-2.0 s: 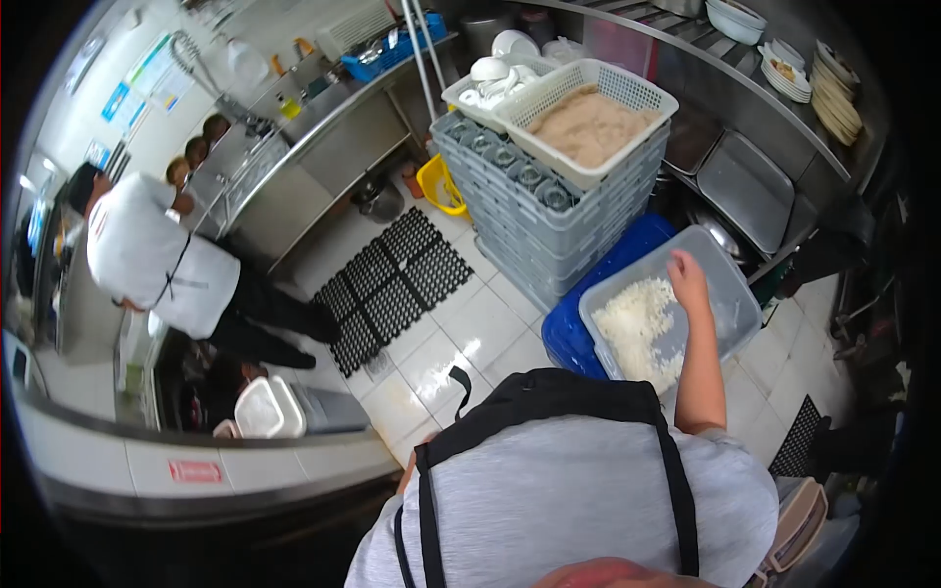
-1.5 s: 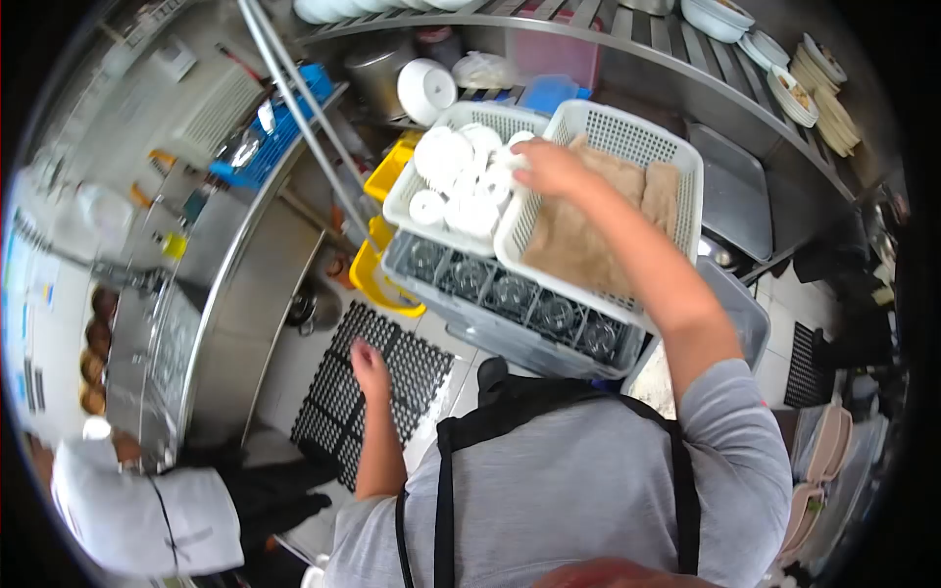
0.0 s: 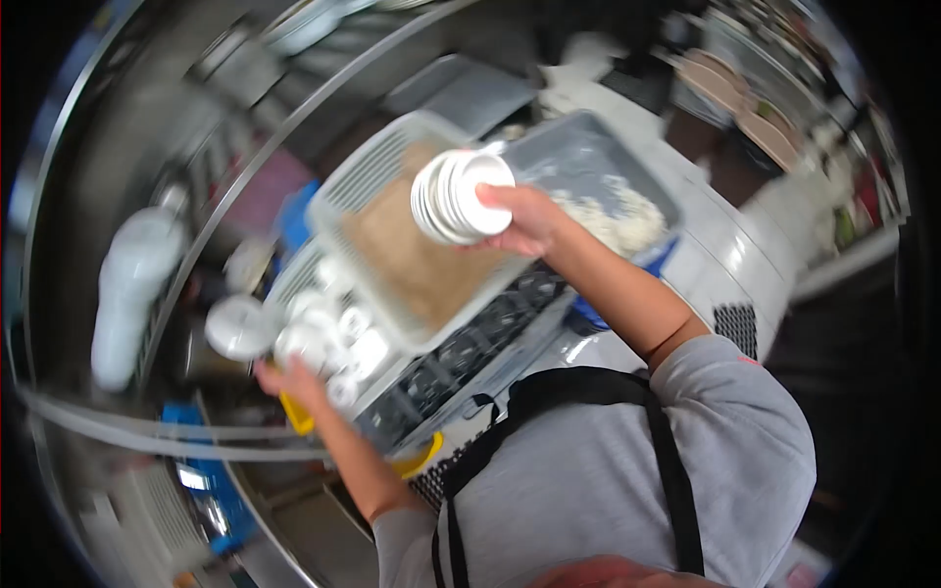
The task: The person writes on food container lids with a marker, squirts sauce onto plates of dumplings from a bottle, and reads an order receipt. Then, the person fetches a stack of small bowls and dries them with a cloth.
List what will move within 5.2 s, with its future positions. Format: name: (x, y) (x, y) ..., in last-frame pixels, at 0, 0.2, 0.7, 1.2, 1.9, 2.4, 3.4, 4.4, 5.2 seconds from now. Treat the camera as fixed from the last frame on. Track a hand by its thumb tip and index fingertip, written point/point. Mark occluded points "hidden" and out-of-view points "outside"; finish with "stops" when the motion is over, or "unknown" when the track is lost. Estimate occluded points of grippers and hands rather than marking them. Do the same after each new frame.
stack of small white bowls: (462, 196) (712, 247) (832, 288) (866, 227) (879, 160) hidden hidden hidden hidden
printed order receipt: hidden hidden hidden hidden hidden hidden (850, 153) (812, 177) hidden
left hand: (291, 354)/(260, 358) (274, 354)/(256, 374) (562, 121)/(530, 130) (777, 178)/(776, 176) (843, 146)/(837, 154) (862, 133)/(859, 131) (845, 135)/(840, 132) (815, 174)/(812, 176) unknown
right hand: (483, 194)/(453, 177) (724, 249)/(702, 217) (836, 291)/(825, 284) (869, 232)/(861, 229) (882, 165)/(878, 161) unknown

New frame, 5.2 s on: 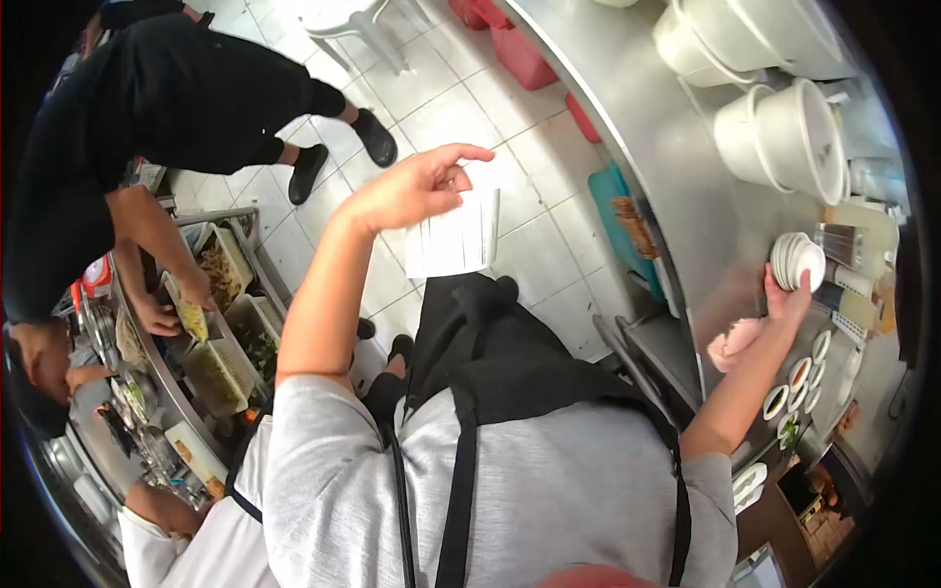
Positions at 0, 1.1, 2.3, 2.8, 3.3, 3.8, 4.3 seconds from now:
printed order receipt: (451, 232) (790, 314) hidden hidden hidden hidden hidden
left hand: (455, 206)/(489, 164) (847, 331)/(855, 342) (834, 295)/(843, 271) (842, 295)/(849, 272) (838, 283)/(845, 261) (848, 294)/(859, 271) unknown
right hand: (807, 268)/(791, 257) (825, 352)/(816, 326) unknown

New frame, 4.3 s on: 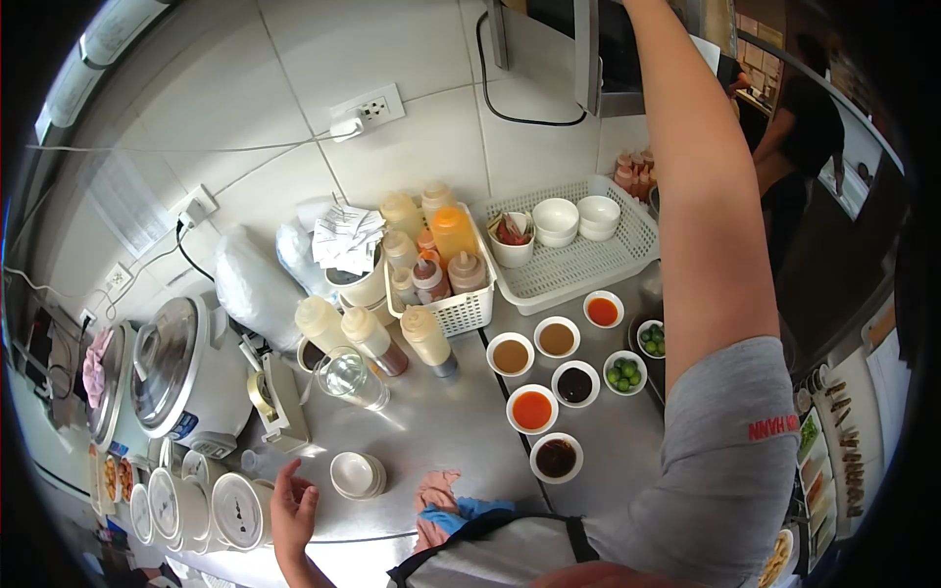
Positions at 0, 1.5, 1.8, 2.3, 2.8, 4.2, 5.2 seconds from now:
printed order slip: hidden (128, 537) (123, 539) (150, 573) hidden hidden hidden

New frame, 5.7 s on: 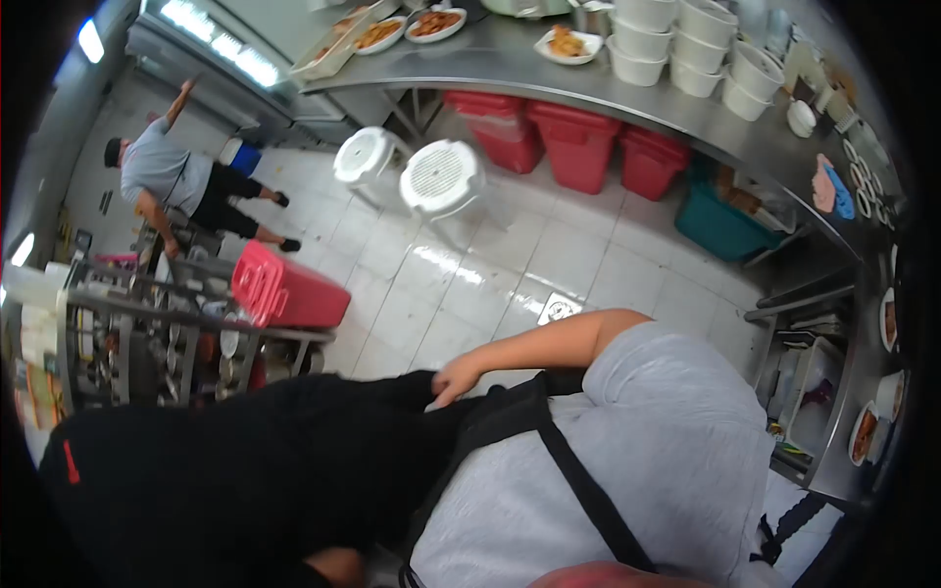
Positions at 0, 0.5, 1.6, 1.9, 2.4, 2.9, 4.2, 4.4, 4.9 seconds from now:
lilac-pink cloth: outside outside outside outside outside outside (835, 173) (846, 161) (831, 162)
blue cloth: (840, 191) (840, 191) (830, 172) (831, 162) (835, 172) stops
peach cloth: (823, 184) (823, 184) (823, 165) (826, 150) (837, 126) stops
small white bowl: hidden hidden hidden hidden hidden hidden (813, 130) (804, 105) (795, 97)

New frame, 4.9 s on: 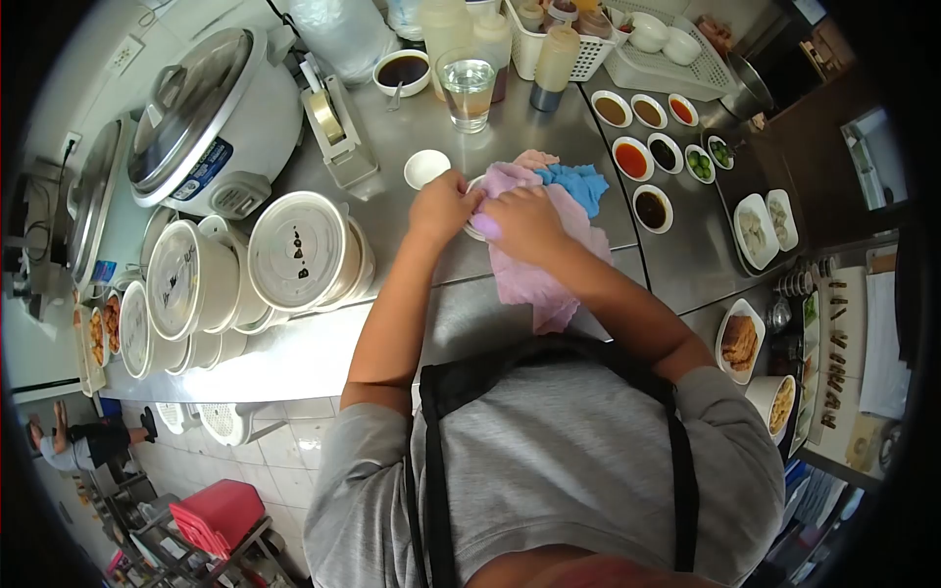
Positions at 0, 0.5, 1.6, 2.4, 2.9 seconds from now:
lilac-pink cloth: (541, 247) (542, 251) (559, 258) (553, 252) (541, 252)
small white bowl: (481, 196) (430, 171) (424, 169) hidden hidden
small white bowl: hidden hidden (486, 200) (427, 166) (427, 166)
shallow white bowl: hidden hidden hidden (444, 205) (414, 243)
left hand: (471, 183)/(451, 181) (421, 160)/(407, 165) (470, 188)/(456, 181) (421, 200)/(409, 196) (468, 203)/(455, 199)
right hand: (494, 236)/(494, 212) (482, 230)/(480, 201) (531, 205)/(529, 179) (513, 194)/(518, 163) (496, 237)/(491, 223)

